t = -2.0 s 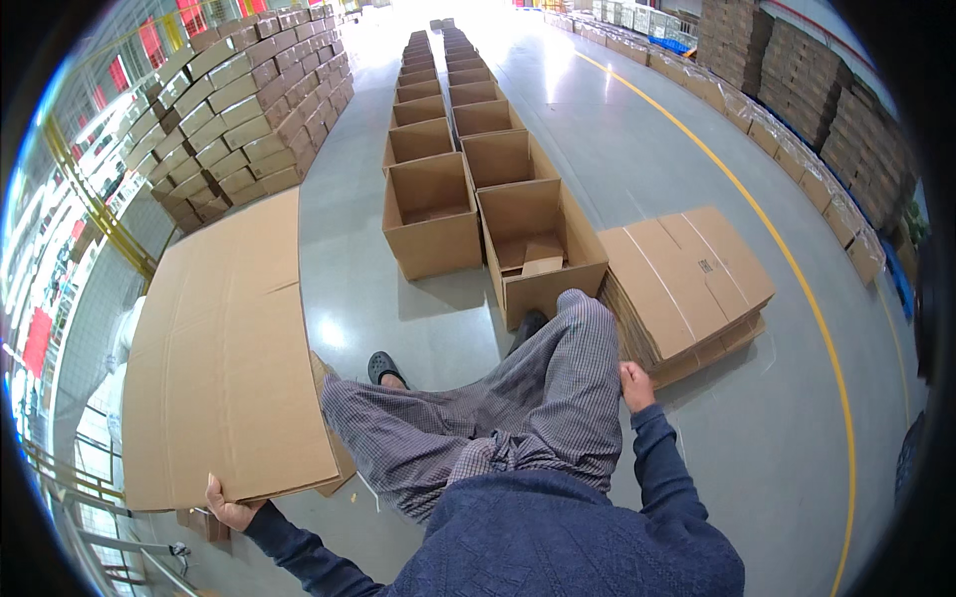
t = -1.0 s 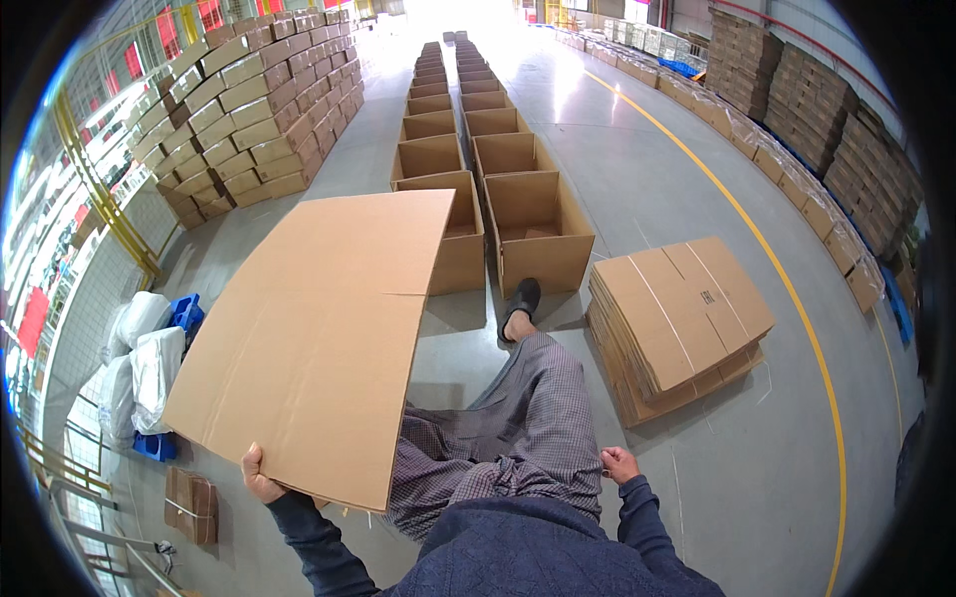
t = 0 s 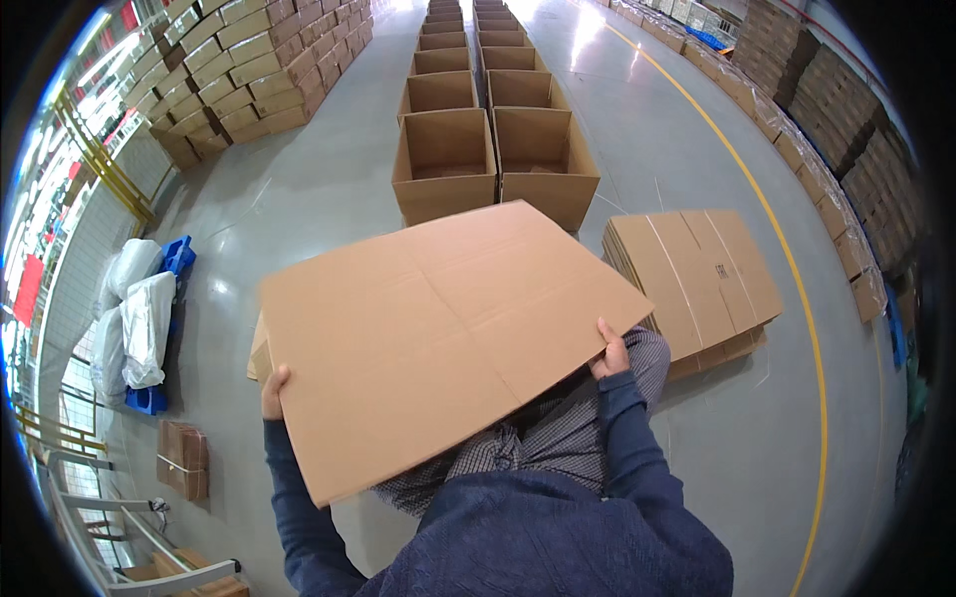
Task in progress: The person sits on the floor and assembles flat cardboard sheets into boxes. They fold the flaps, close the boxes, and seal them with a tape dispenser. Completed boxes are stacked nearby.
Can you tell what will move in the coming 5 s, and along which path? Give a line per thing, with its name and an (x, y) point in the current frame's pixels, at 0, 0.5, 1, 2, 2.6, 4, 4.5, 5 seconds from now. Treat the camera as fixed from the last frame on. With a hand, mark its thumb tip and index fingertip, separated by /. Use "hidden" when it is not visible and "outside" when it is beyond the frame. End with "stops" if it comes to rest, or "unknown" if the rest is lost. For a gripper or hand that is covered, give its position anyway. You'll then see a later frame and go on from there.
brown cardboard carton with flaps: (441, 336) (466, 279) (482, 273) (475, 200) (450, 253) (411, 302) (398, 321) (401, 313)
open-top cardboard box: (544, 164) (544, 164) (542, 154) (532, 125) (526, 120) stops
open-top cardboard box: (445, 164) (445, 164) (440, 157) (444, 128) stops
left hand: (279, 370)/(301, 351) (327, 343)/(342, 328) (431, 319)/(429, 317) (429, 224)/(425, 224) (376, 261)/(378, 262) (455, 298)/(418, 302) (418, 329)/(385, 330) (417, 324)/(381, 328)
right hand: (602, 318)/(593, 311) (573, 325)/(578, 318) (566, 310)/(572, 304) (551, 214)/(558, 212) (517, 263)/(515, 263) (465, 296)/(455, 304) (440, 331)/(433, 308) (435, 331)/(431, 308)

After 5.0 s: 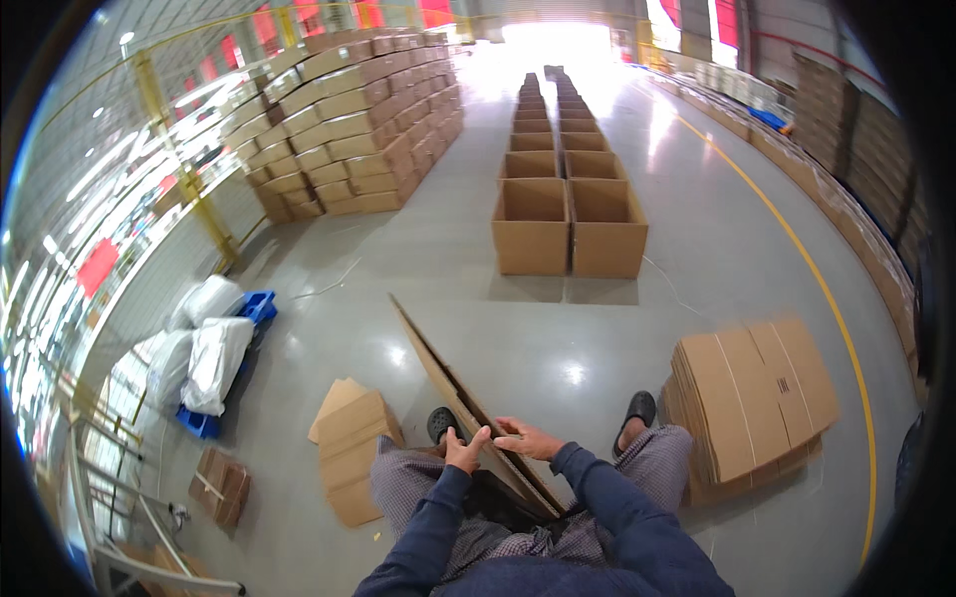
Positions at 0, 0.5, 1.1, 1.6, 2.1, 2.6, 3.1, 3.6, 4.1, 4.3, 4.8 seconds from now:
brown cardboard carton with flaps: (471, 418) (523, 398) (544, 403) (540, 427) (539, 439) (532, 434) (533, 435) (530, 454) stops
left hand: (484, 430)/(449, 427) (470, 433)/(441, 413) (478, 404)/(475, 387) (488, 430)/(476, 408) (535, 459)/(521, 421) (505, 489)/(500, 482) (459, 419)/(454, 415) (453, 420)/(451, 418) (450, 431)/(453, 422) (444, 431)/(447, 433) (459, 432)/(454, 434)
right hand: (500, 440)/(500, 418) (604, 384)/(612, 346) (641, 415)/(641, 383) (629, 487)/(628, 456) (546, 459)/(536, 423) (507, 454)/(498, 430) (586, 358)/(593, 350) (594, 431)/(605, 428) (610, 438)/(628, 434) (613, 441)/(627, 439) (587, 436)/(596, 413)

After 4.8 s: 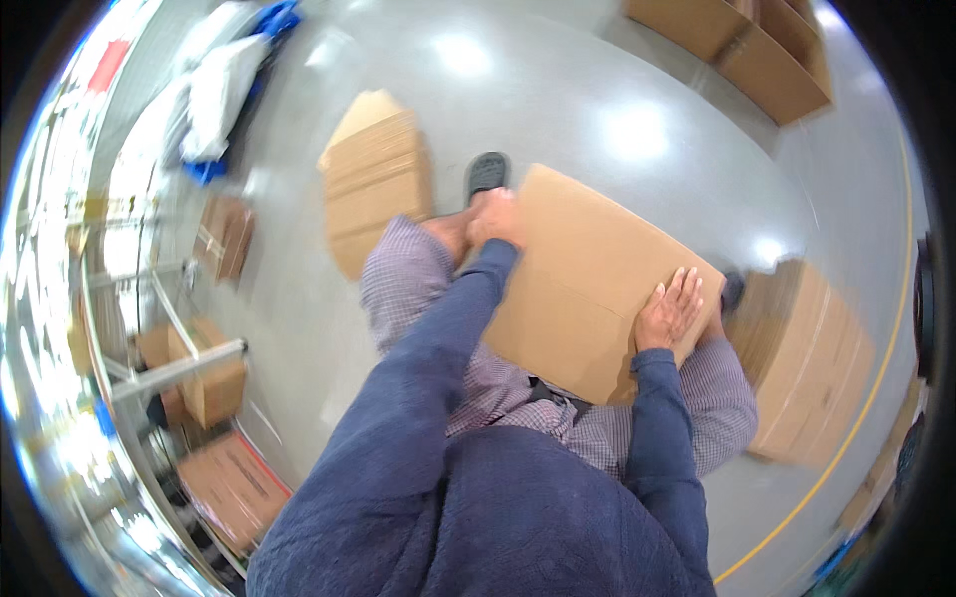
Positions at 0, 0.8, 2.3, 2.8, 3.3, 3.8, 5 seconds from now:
brown cardboard carton with flaps: (590, 291) (603, 252) (622, 300) (622, 300) (622, 300) (606, 280) (592, 291)
blue tape dispenser: hidden (460, 336) (619, 276) (625, 298) (620, 292) (624, 300) (420, 212)
left hand: (510, 202)/(502, 201) (473, 368)/(468, 364) (619, 265)/(615, 260) (628, 297)/(612, 280) (632, 301)/(608, 267) (647, 312)/(618, 270) (427, 215)/(405, 199)
right hand: (662, 289)/(687, 271) (676, 283)/(689, 265) (673, 311)/(678, 296) (664, 294)/(648, 287) (708, 322)/(693, 326) (676, 313)/(666, 319) (704, 302)/(716, 319)

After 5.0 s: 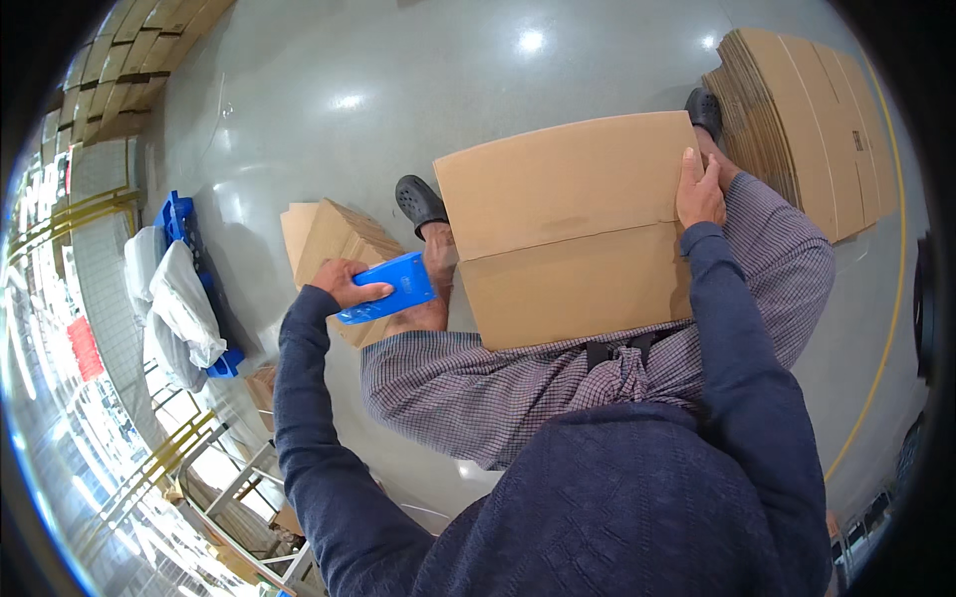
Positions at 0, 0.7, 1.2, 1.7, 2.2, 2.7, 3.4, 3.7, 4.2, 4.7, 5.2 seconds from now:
brown cardboard carton with flaps: (575, 236) (567, 238) (526, 232) (472, 271) (484, 270) (496, 259) (511, 242) (542, 226) (585, 225) (599, 197) (600, 203)
blue tape dispenser: (385, 288) (429, 267) (438, 265) (446, 261) (437, 263) (474, 264) (486, 247) (446, 241) (441, 213) (590, 196) (590, 196)
left hand: (390, 289)/(368, 286) (436, 265)/(420, 255) (446, 257)/(442, 241) (453, 251)/(441, 245) (444, 252)/(427, 252) (487, 254)/(473, 256) (499, 241)/(481, 239) (505, 247)/(481, 242) (481, 222)/(455, 223) (427, 203)/(432, 192) (449, 206)/(472, 192)
right hand: (688, 153)/(712, 157) (603, 182)/(625, 140) (463, 236)/(455, 191) (473, 275)/(463, 263) (469, 272)/(456, 258) (521, 254)/(512, 250) (513, 256)/(523, 246) (506, 254)/(523, 244) (609, 220)/(607, 198) (714, 113)/(692, 117) (684, 111)/(676, 115)

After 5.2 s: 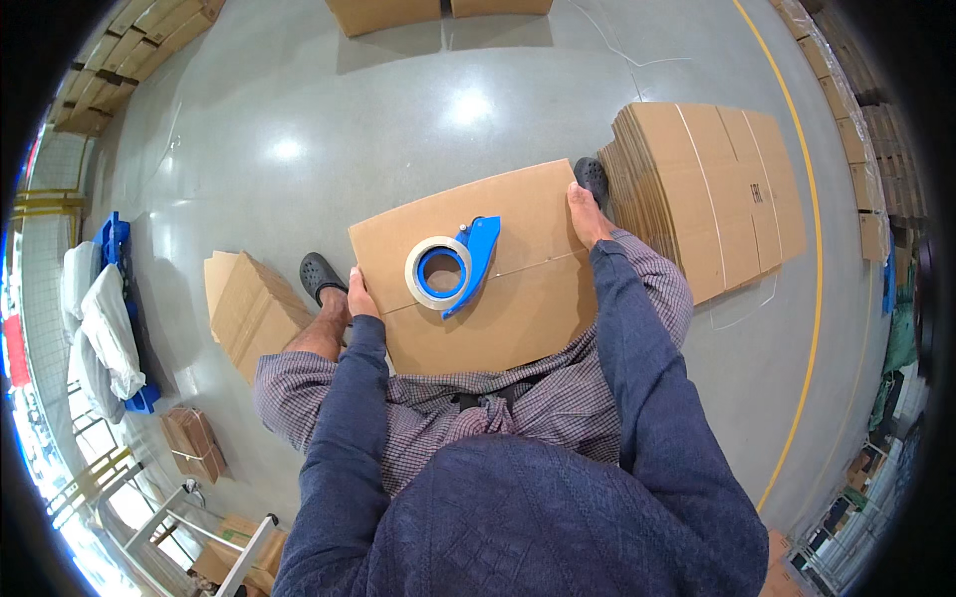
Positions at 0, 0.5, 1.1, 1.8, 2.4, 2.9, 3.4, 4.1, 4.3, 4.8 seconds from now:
brown cardboard carton with flaps: (478, 272) (479, 260) (432, 196) (487, 161) (484, 154) (480, 163) stops
blue tape dispenser: (454, 269) (454, 269) (403, 256) (348, 272) (412, 295) (451, 345) (403, 314) (362, 287) stops
left hand: (348, 271)/(370, 259) (355, 257)/(340, 254) (420, 288)/(399, 273) (375, 299)/(365, 286) (398, 331)/(403, 305) (410, 377)/(421, 342) (383, 332)/(362, 300) (352, 294)/(327, 286) (357, 293)/(332, 282) (365, 289)/(338, 276)
right hand: (567, 186)/(564, 189) (584, 253)/(617, 252) (506, 233)/(530, 197) (525, 244)/(503, 213) (502, 252)/(489, 228) (492, 350)/(490, 317) (566, 258)/(560, 267) (590, 234)/(592, 247) (578, 236)/(574, 243) (528, 249)/(523, 256)

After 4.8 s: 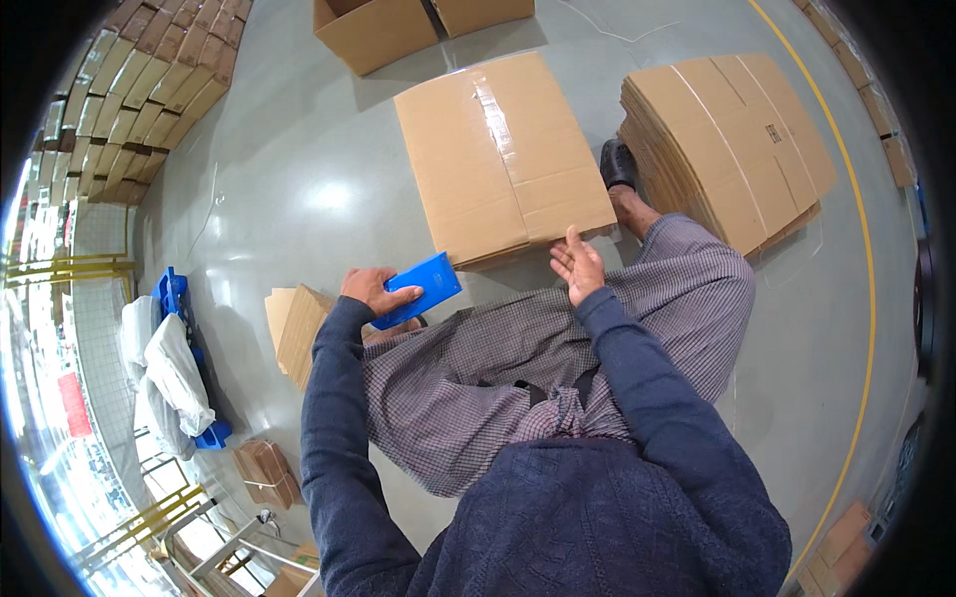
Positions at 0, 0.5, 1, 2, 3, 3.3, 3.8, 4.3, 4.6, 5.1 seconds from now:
blue tape dispenser: (415, 291) (356, 303) (416, 289) (515, 151) (505, 153) stops
left hand: (418, 292)/(392, 287) (355, 310)/(330, 303) (425, 280)/(398, 278) (508, 192)/(512, 177) (521, 253)/(512, 244) (515, 255)/(508, 242) (465, 265)/(453, 255) (539, 254)/(522, 232) (451, 264)/(450, 255) (460, 249)/(473, 239)
right hand: (567, 233)/(565, 243) (581, 219)/(586, 235) (579, 220)/(581, 237) (563, 237)/(567, 239) (540, 267)/(545, 256) (579, 237)/(574, 213) (617, 218)/(623, 212) (544, 248)/(547, 236) (544, 288)/(530, 277) outside

